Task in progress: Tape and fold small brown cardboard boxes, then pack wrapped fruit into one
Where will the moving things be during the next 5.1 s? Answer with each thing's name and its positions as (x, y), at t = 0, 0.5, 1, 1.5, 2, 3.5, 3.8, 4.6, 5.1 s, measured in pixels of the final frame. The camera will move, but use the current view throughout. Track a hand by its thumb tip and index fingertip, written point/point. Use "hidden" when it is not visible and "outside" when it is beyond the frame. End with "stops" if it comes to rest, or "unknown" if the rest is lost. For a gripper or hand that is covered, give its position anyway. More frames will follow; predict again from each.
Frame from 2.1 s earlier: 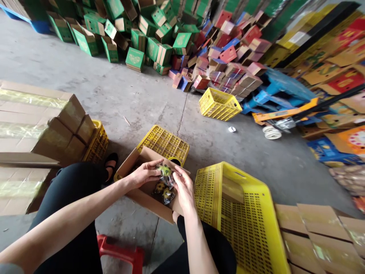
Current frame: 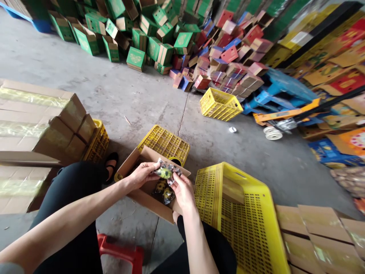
left hand: (161, 164)/(162, 167) (160, 162)/(161, 163) (155, 156)/(161, 166) (161, 168)/(162, 164) (162, 175)/(165, 164) (161, 172)/(161, 165) (163, 170)/(163, 166) (160, 164)/(160, 164) (162, 167)/(162, 166)
right hand: (173, 172)/(173, 171) (172, 173)/(172, 171) (174, 172)/(173, 171) (181, 170)/(178, 166) (175, 173)/(175, 169) (181, 169)/(177, 168) (173, 173)/(173, 167) stops

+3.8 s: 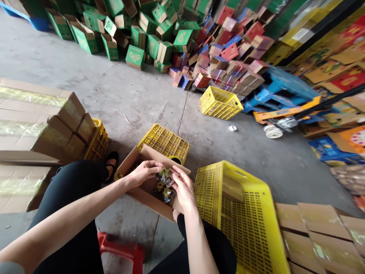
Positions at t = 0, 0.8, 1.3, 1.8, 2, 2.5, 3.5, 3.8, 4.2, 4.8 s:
green fruit in clear patterned wrapper: (165, 176) (164, 169) (165, 171) (163, 175) (160, 180) (149, 179) stops
yellow fruit in clear patterned wrapper: hidden hidden hidden hidden hidden hidden (159, 176) (165, 171) (168, 168) (167, 172)
left hand: (163, 168)/(163, 165) (160, 163)/(160, 163) (162, 166)/(162, 165) (156, 157)/(157, 157) (147, 161)/(149, 161) unknown
right hand: (173, 172)/(173, 166) (171, 171)/(172, 168) (174, 170)/(173, 167) (170, 173)/(169, 172) (166, 174)/(165, 179) (163, 178)/(161, 174) (166, 175)/(165, 175) (174, 170)/(174, 172) (175, 169)/(175, 165) (176, 169)/(175, 169)

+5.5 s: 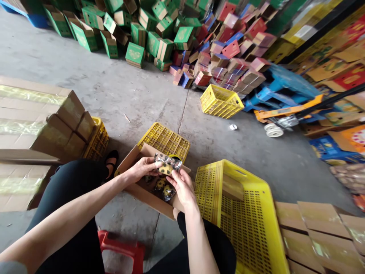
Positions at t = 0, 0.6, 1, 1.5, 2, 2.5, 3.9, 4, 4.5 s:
left hand: (162, 164)/(164, 164) (161, 171)/(167, 156) (165, 168)/(167, 161) (160, 159)/(161, 164) (161, 159)/(161, 166) (163, 166)/(165, 169) (161, 161)/(162, 164) (160, 159)/(160, 164) (157, 153)/(161, 164)
right hand: (173, 170)/(172, 166) (176, 166)/(176, 166) (179, 164)/(171, 168) (173, 168)/(172, 176) (173, 169)/(170, 168) (175, 169)/(172, 169) (168, 173)/(174, 159) (164, 178)/(172, 159) (169, 170)/(167, 165)

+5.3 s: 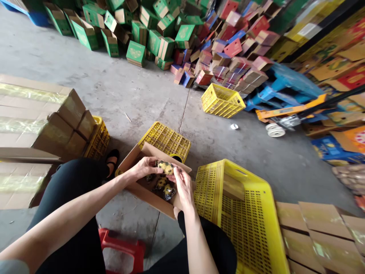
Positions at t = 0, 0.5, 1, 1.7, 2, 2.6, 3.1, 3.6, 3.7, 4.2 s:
green fruit in clear patterned wrapper: (150, 177) (150, 177) (150, 177) (150, 177) (150, 177) (150, 177) (149, 175) (149, 174) (149, 173) (152, 164)
yellow fruit in clear patterned wrapper: (165, 167) (167, 167) (168, 164) (168, 163) (168, 164) (165, 166) (166, 172) (164, 178) (165, 179) (166, 185)
left hand: (164, 171)/(165, 164) (165, 169)/(166, 165) (163, 163)/(165, 161) (163, 163)/(165, 160) (162, 159)/(164, 160) (161, 157)/(162, 154) (163, 165)/(163, 170) (146, 171)/(149, 171) unknown
right hand: (175, 166)/(171, 164) (177, 165)/(172, 174) (173, 168)/(171, 169) (170, 170)/(170, 168) (172, 168)/(172, 173) (168, 173)/(174, 158) (175, 167)/(176, 181) (171, 172)/(170, 181) (171, 172)/(171, 181) (170, 175)/(171, 183)

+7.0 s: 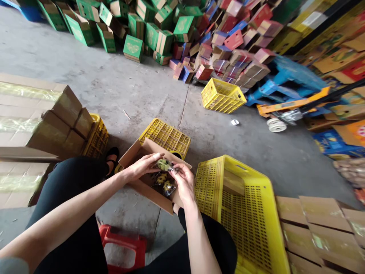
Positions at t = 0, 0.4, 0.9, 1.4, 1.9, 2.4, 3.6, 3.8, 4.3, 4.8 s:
green fruit in clear patterned wrapper: (165, 165) (165, 163) (164, 164) (163, 166) (165, 164) (165, 165) (163, 167) (162, 167) (153, 163) (150, 168)
left hand: (160, 156)/(165, 156) (160, 157)/(162, 156) (161, 165)/(163, 158) (161, 162)/(158, 159) (162, 167)/(165, 163) (159, 169)/(164, 158) (161, 169)/(163, 153) (162, 168)/(164, 158) (153, 163)/(155, 156) (153, 160)/(156, 157)
right hand: (171, 169)/(174, 168) (172, 168)/(175, 157) (175, 164)/(173, 160) (173, 165)/(171, 160) (175, 165)/(174, 161) (174, 167)/(172, 163) (173, 166)/(174, 160) (173, 166)/(173, 160) (167, 170)/(164, 167) (159, 182)/(157, 185)

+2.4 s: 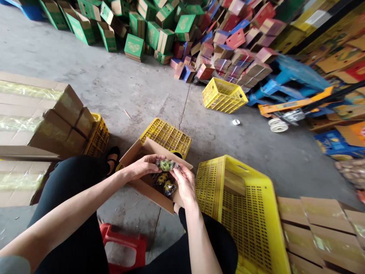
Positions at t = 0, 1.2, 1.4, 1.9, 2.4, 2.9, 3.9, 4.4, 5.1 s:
green fruit in clear patterned wrapper: (166, 165) (164, 167) (163, 167) (154, 162) (151, 168) (152, 173) stops
yellow fruit in clear patterned wrapper: (162, 179) (162, 179) (162, 179) (162, 179) (162, 178) (160, 181) (165, 162) stops
left hand: (160, 169)/(165, 157) (162, 169)/(164, 153) (163, 167)/(165, 158) (153, 162)/(156, 156) (153, 160)/(157, 156) (158, 161)/(160, 159) (159, 156)/(158, 151) (161, 157)/(163, 155) (161, 157)/(164, 156)
right hand: (175, 167)/(173, 163) (174, 166)/(174, 160) (174, 166)/(174, 160) (168, 170)/(165, 167) (160, 182)/(157, 185) (163, 174)/(163, 183) (170, 166)/(170, 162) (172, 166)/(172, 164) (173, 165)/(172, 164)

